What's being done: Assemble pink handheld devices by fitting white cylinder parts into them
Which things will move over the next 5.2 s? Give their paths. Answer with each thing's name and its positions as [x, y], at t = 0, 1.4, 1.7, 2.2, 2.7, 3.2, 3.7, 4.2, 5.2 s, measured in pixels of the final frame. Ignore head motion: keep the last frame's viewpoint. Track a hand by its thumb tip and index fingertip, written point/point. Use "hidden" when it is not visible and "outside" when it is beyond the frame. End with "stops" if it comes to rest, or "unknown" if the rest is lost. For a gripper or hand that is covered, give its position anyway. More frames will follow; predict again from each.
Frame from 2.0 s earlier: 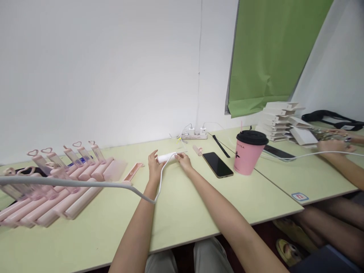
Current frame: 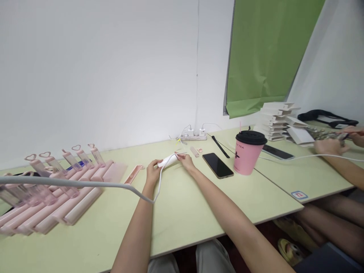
white cylinder roll: [168, 161] [168, 157] [167, 158] [168, 160] [168, 161] [166, 161] [160, 161] stops
left hand: [164, 165]/[163, 161] [166, 163]/[163, 158] [167, 164]/[164, 159] [164, 164]/[159, 156] [163, 165]/[153, 158] [161, 166]/[153, 159] [154, 166]/[146, 160] [160, 165]/[147, 162] [188, 165]/[185, 155]

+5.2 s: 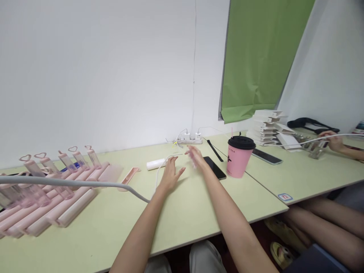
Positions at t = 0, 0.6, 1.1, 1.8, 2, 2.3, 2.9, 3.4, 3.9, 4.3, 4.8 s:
pink handle with heart loop: [192, 159] [172, 163] [178, 167] [175, 170] [174, 166] [175, 167] [178, 170] [180, 173] stops
left hand: [183, 167]/[180, 159] [175, 167]/[173, 168] [179, 170]/[177, 171] [176, 172]/[174, 172] [176, 169]/[173, 171] [173, 170]/[171, 168] [176, 174]/[175, 170] [177, 177]/[176, 177] stops
right hand: [189, 147]/[187, 146] [192, 155]/[193, 148] [185, 161]/[182, 158] [179, 170]/[176, 167] [179, 168]/[175, 163] [181, 166]/[175, 163] [184, 168]/[184, 169] [184, 173]/[186, 174] [185, 174]/[185, 177] [182, 174]/[185, 176] [185, 173]/[185, 174]

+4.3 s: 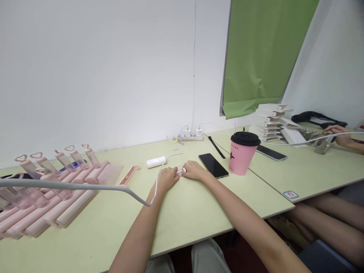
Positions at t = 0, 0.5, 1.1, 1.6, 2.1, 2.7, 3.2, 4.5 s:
pink handle with heart loop: [181, 172] [182, 171] [182, 169] [181, 172] [180, 169] [180, 170] [180, 169] [178, 165]
right hand: [183, 172]/[186, 173] [186, 170]/[186, 171] [185, 170]/[186, 171] [183, 172]/[184, 175] [185, 168]/[184, 170] [183, 166]/[183, 168] [183, 169]/[184, 170] [181, 161]/[182, 166]

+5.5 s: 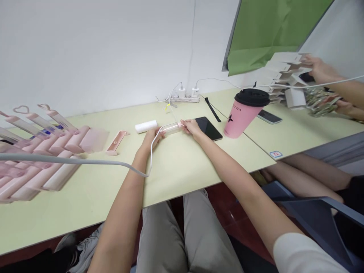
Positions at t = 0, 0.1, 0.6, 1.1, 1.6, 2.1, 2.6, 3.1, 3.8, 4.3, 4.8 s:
white cylinder roll: [146, 127] [146, 127] [146, 127] [146, 127] [146, 125] [147, 124] [162, 127] [156, 135] [162, 125] [170, 117] [165, 120]
pink handle with heart loop: [172, 128] [170, 127] [169, 125] [167, 126] [174, 120] [182, 112] stops
pink roller holder frame: [117, 142] [117, 142] [117, 142] [117, 142] [117, 142] [117, 142] [117, 142] [117, 142] [119, 138] [164, 126] [163, 127]
left hand: [164, 131]/[164, 129] [164, 131]/[165, 130] [164, 131]/[164, 129] [165, 132]/[165, 128] [145, 123]/[134, 114] [135, 122]/[135, 120] [155, 124]/[157, 125] [150, 121]/[154, 123] [124, 149]/[122, 143] [165, 129]/[160, 125] [163, 130]/[157, 119]
right hand: [179, 119]/[182, 126] [179, 120]/[182, 126] [179, 119]/[182, 126] [172, 129]/[173, 125] [181, 124]/[177, 120] [158, 131]/[159, 115] [159, 139]/[155, 127] [158, 149]/[154, 119] [158, 132]/[161, 117] [165, 125]/[172, 110] [162, 125]/[168, 113]

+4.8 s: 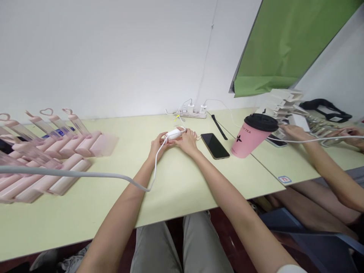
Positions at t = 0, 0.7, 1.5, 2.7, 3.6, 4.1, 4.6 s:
white cylinder roll: [173, 134] [172, 136] [171, 139] [170, 141] [170, 146] [158, 143] [144, 140]
pink handle with heart loop: [196, 137] [196, 137] [196, 137] [196, 137] [196, 137] [195, 134] [170, 146]
pink roller holder frame: [172, 142] [173, 144] [174, 145] [171, 155] [172, 158] [162, 149] [151, 140]
left hand: [172, 145]/[167, 133] [169, 143]/[166, 134] [172, 148]/[163, 132] [175, 147]/[170, 136] [177, 150]/[171, 140] unknown
right hand: [171, 139]/[178, 128] [177, 133]/[179, 129] [178, 131]/[175, 129] [174, 135]/[169, 136] [171, 136]/[169, 142] [183, 130]/[177, 133] [171, 145]/[170, 141]

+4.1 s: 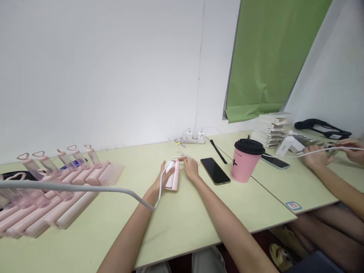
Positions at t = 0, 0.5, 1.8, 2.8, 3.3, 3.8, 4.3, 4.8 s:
white cylinder roll: [158, 169] [146, 167] [152, 170] [159, 168] [155, 178] [155, 178] [155, 178] [166, 168]
pink handle with heart loop: [190, 159] [168, 172] [167, 171] [172, 175] [171, 175] [172, 180] [173, 178] [182, 170]
pink roller holder frame: [162, 175] [152, 167] [157, 169] [164, 175] [162, 174] [159, 178] [160, 180] [169, 170]
translucent pink cover: [113, 174] [113, 174] [113, 174] [113, 174] [113, 174] [113, 174] [118, 170] [160, 167]
right hand: [182, 156]/[177, 159] [172, 171]/[170, 167] [168, 173]/[173, 169] [169, 173]/[176, 177] [168, 178]/[170, 173] [167, 180]/[170, 176] [167, 181]/[170, 177] [174, 175]/[177, 171]

